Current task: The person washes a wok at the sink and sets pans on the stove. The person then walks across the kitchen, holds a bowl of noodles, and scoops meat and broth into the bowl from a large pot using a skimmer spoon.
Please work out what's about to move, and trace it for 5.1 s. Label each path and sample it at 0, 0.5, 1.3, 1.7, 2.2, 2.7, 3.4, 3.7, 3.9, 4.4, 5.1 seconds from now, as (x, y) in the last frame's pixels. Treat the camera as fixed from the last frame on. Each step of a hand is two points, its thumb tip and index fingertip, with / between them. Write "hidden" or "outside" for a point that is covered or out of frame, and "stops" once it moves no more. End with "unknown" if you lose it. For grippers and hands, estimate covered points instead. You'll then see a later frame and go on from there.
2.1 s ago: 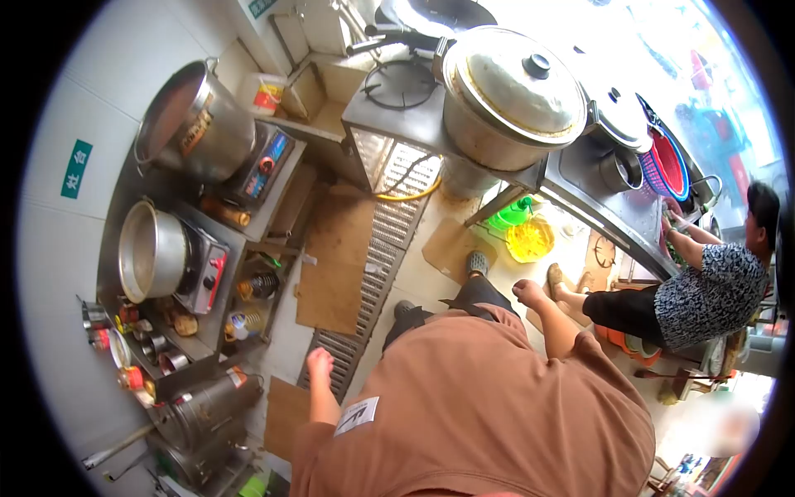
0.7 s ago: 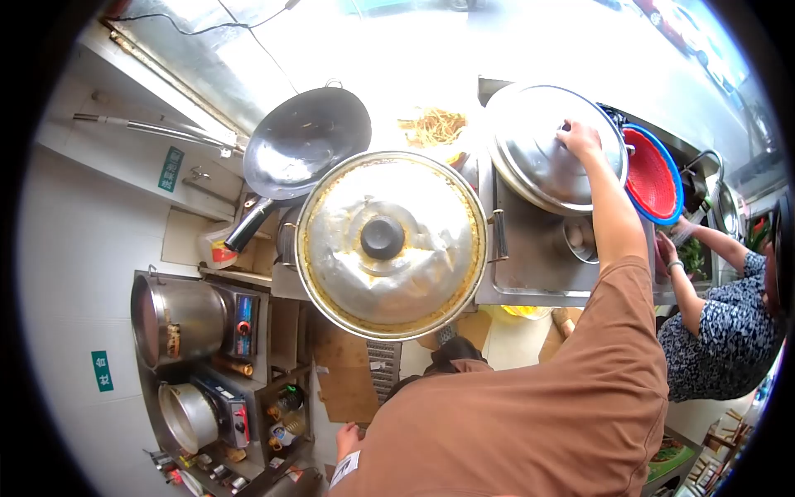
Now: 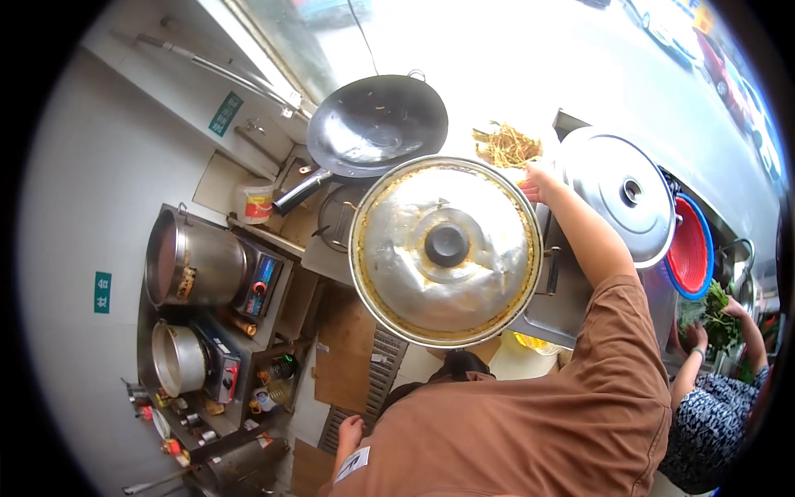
plastic-lined white bowl of noodles: (507, 149) (512, 127) (233, 241) (256, 443) (277, 468) (305, 440) (329, 391) (316, 398) (316, 398) (316, 398) (330, 388)
long-handled mesh skimmer: hidden hidden hidden hidden (282, 343) (282, 343) (263, 352) (261, 356) (261, 354) (276, 344) (302, 349)
left hand: (361, 420)/(360, 416) (358, 422)/(358, 418) (320, 430)/(318, 420) (270, 483)/(277, 473) (290, 477)/(296, 471) (313, 451)/(317, 448) (334, 403)/(339, 403) (285, 371)/(284, 374) (277, 358)/(284, 358) (267, 361)/(273, 362) (335, 404)/(338, 404)
right hand: (524, 160)/(523, 177) (542, 137)/(536, 146) (267, 264)/(288, 258) (265, 442)/(273, 442) (282, 458)/(289, 456) (306, 382)/(308, 378) (283, 343)/(288, 343) (283, 347)/(287, 348) (282, 347)/(286, 347) (285, 342)/(288, 345) (326, 356)/(332, 359)

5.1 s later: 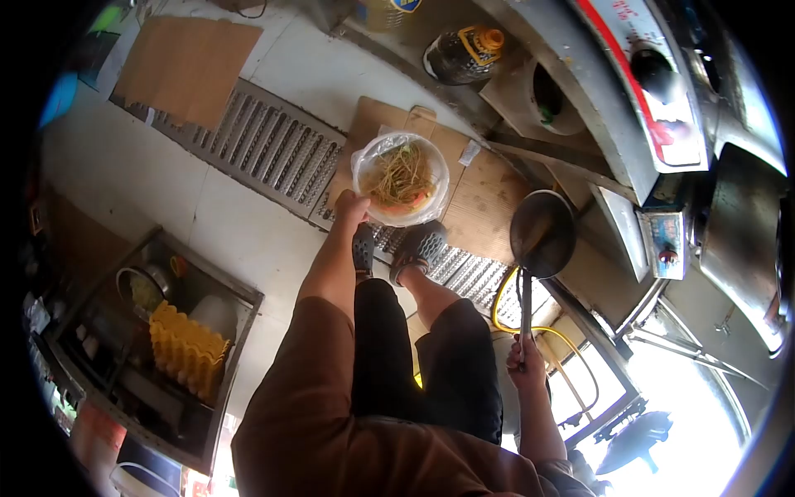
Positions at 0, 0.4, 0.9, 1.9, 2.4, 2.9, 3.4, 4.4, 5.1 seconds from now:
plastic-lined white bowl of noodles: (400, 178) (358, 235) (259, 371) (713, 469) (705, 464) (706, 455) (710, 417) (704, 429) (698, 428)
long-handled mesh skimmer: (542, 236) (575, 315) hidden hidden hidden hidden hidden hidden hidden
left hand: (370, 200)/(367, 199) (327, 267)/(321, 273) (213, 473)/(206, 435) unknown
right hand: (529, 335)/(519, 338) (540, 442)/(531, 447) outside unknown

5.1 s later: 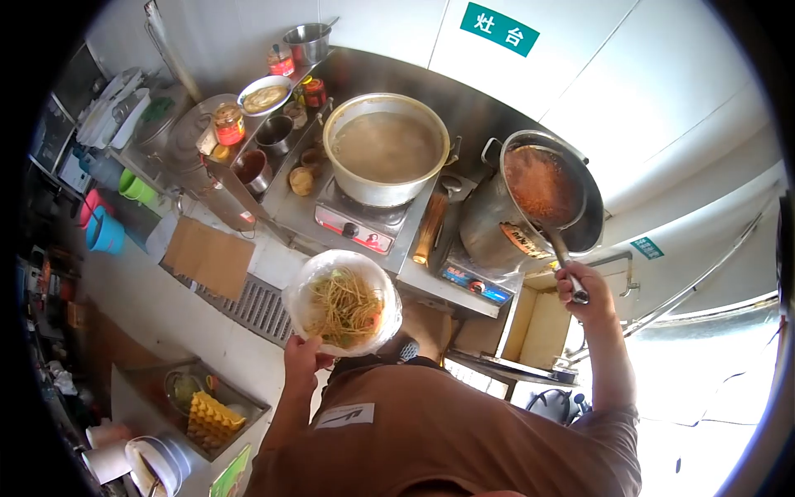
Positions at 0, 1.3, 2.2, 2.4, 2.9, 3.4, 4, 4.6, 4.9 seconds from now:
plastic-lined white bowl of noodles: (343, 302) (366, 295) (381, 293) (382, 293) (387, 292) (387, 288) stops
long-handled mesh skimmer: (544, 189) (549, 188) (589, 179) (600, 172) (615, 156) (586, 180) (604, 157) (578, 181) (594, 165)
left hand: (317, 339)/(314, 336) (332, 329)/(330, 325) (344, 323)/(343, 318) (346, 322)/(344, 315) (350, 320)/(349, 314) (351, 317)/(350, 314) (350, 314)/(350, 312) stops
right hand: (572, 261)/(567, 270) (585, 286)/(578, 283) (589, 294)/(585, 287) (599, 295)/(594, 286) (593, 298)/(596, 278) (590, 296)/(586, 284) stops

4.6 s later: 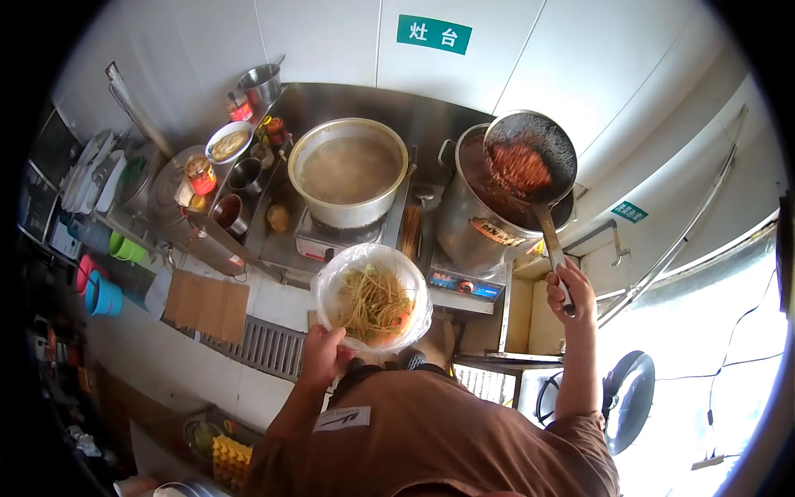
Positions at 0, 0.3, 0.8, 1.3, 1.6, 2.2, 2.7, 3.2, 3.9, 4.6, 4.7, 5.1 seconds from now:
plastic-lined white bowl of noodles: (371, 297) (372, 299) (371, 294) (365, 292) (350, 291) (356, 287) (365, 290) (364, 295) (360, 297) (357, 291) (357, 289) (361, 282)
long-handled mesh skimmer: (530, 160) (542, 141) (529, 163) (368, 245) (380, 219) (547, 142) (511, 156) (521, 171) (555, 206) (538, 214) (534, 215) (521, 209)
left hand: (340, 329)/(337, 330) (339, 328)/(337, 328) (340, 324)/(341, 323) (341, 314)/(342, 315) (329, 315)/(330, 316) (326, 320)/(325, 322) (342, 329)/(340, 326) (344, 335)/(344, 336) (348, 337)/(347, 340) (343, 330)/(342, 333) (342, 327)/(342, 330) (345, 319)/(343, 323)
right hand: (563, 265)/(556, 253) (563, 270)/(560, 254) (567, 268)/(559, 258) (490, 376)/(492, 341) (481, 379)/(488, 341) (589, 269)/(603, 239) (580, 227)/(570, 199) (564, 196)/(550, 177) (580, 216)/(572, 208) (565, 230)/(565, 229) (564, 229)/(563, 230) (561, 231)/(552, 235)

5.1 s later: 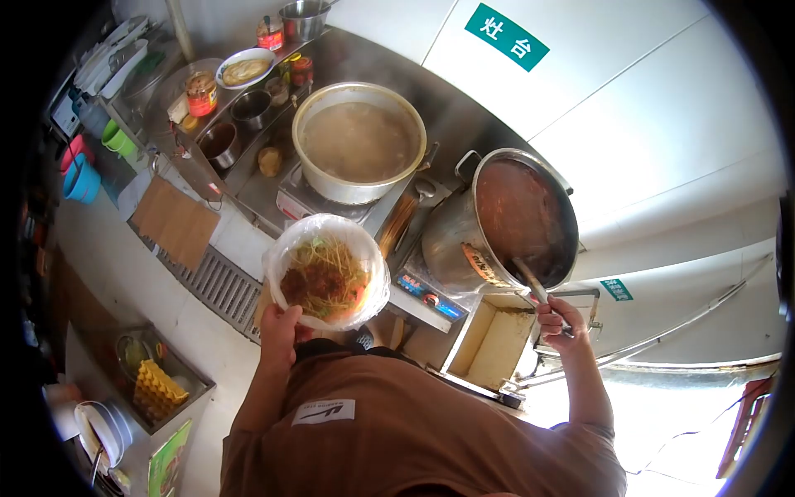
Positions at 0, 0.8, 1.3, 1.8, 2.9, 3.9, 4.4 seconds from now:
plastic-lined white bowl of noodles: (327, 272) (322, 274) (320, 275) (317, 276) (316, 282) (304, 284) (301, 285)
long-handled mesh skimmer: (520, 258) (521, 218) (518, 213) (510, 216) (520, 216) (555, 211) (563, 221)
left hand: (296, 306)/(294, 308) (292, 309)/(289, 311) (290, 310)/(288, 310) (286, 311)/(284, 312) (285, 316)/(284, 315) (271, 316)/(270, 315) (266, 315)/(266, 314)
right hand: (551, 297)/(541, 297) (552, 294)/(550, 304) (546, 300)/(544, 306) (556, 307)/(549, 312) (554, 333)/(547, 329) (560, 343)/(553, 341) (560, 343)/(555, 340)

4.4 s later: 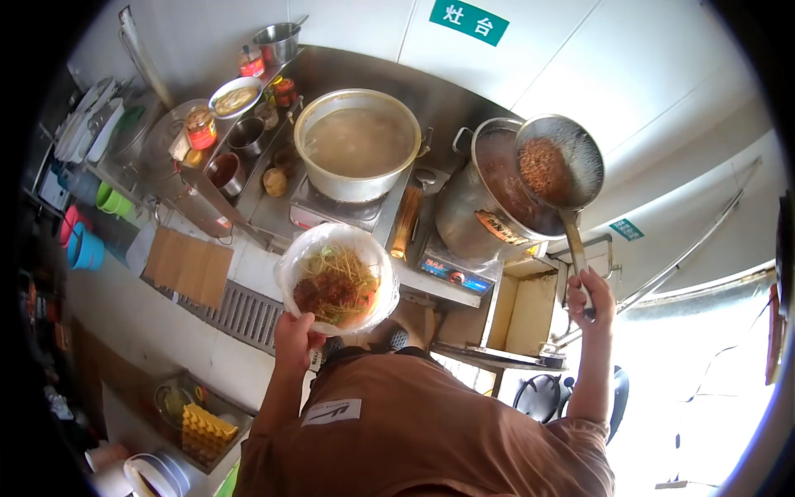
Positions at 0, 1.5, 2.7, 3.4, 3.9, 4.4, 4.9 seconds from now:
plastic-lined white bowl of noodles: (337, 278) (355, 276) (363, 269) (360, 267) (363, 256) (373, 261) (368, 266)
long-handled mesh skimmer: (559, 164) (570, 158) (562, 152) (383, 209) (489, 150) (550, 140) (531, 166)
left hand: (309, 314)/(309, 314) (321, 309)/(322, 306) (331, 301)/(329, 303) (333, 290)/(332, 291) (332, 291)/(330, 294) (339, 295)/(337, 299) (342, 304)/(339, 306)
right hand: (586, 273)/(581, 272) (582, 268)/(577, 260) (575, 273)/(572, 270) (486, 363)/(493, 328) (539, 337)/(528, 311) (588, 254)/(600, 229) (577, 228)/(570, 200)

